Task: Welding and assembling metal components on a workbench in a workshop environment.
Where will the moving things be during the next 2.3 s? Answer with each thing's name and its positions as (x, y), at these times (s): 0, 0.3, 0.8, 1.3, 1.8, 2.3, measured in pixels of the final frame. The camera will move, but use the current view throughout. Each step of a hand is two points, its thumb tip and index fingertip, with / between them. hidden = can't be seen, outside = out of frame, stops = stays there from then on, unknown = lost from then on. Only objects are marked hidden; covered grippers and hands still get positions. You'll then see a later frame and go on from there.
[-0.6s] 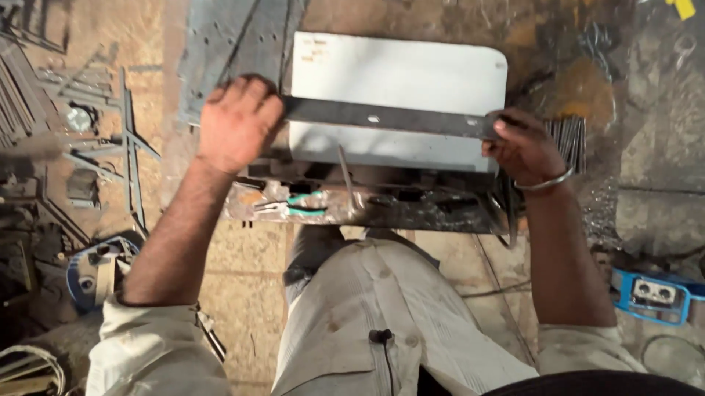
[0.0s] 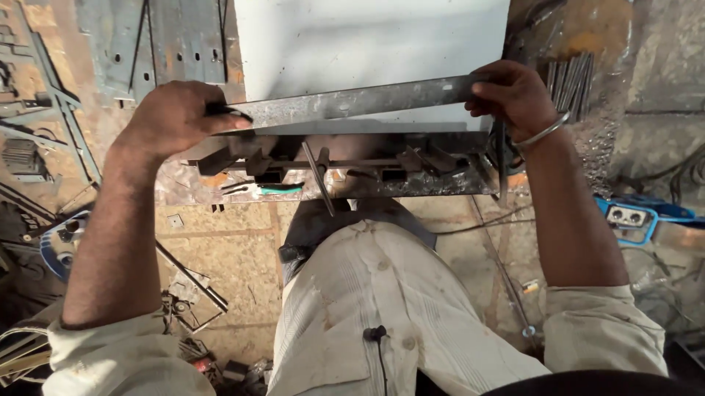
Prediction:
long dark metal strip with holes: (352, 102) (331, 108) (335, 133) (335, 140) stops
left hand: (247, 135)/(211, 126) (233, 103)/(221, 108) (245, 128)/(243, 129) (247, 136)/(247, 134) (252, 142)/(252, 136) (251, 141)/(252, 135)
right hand: (478, 86)/(475, 75) (451, 99)/(448, 94) (431, 132)/(434, 129) (430, 131)/(434, 131) (424, 136)/(429, 130) (430, 141)/(436, 136)

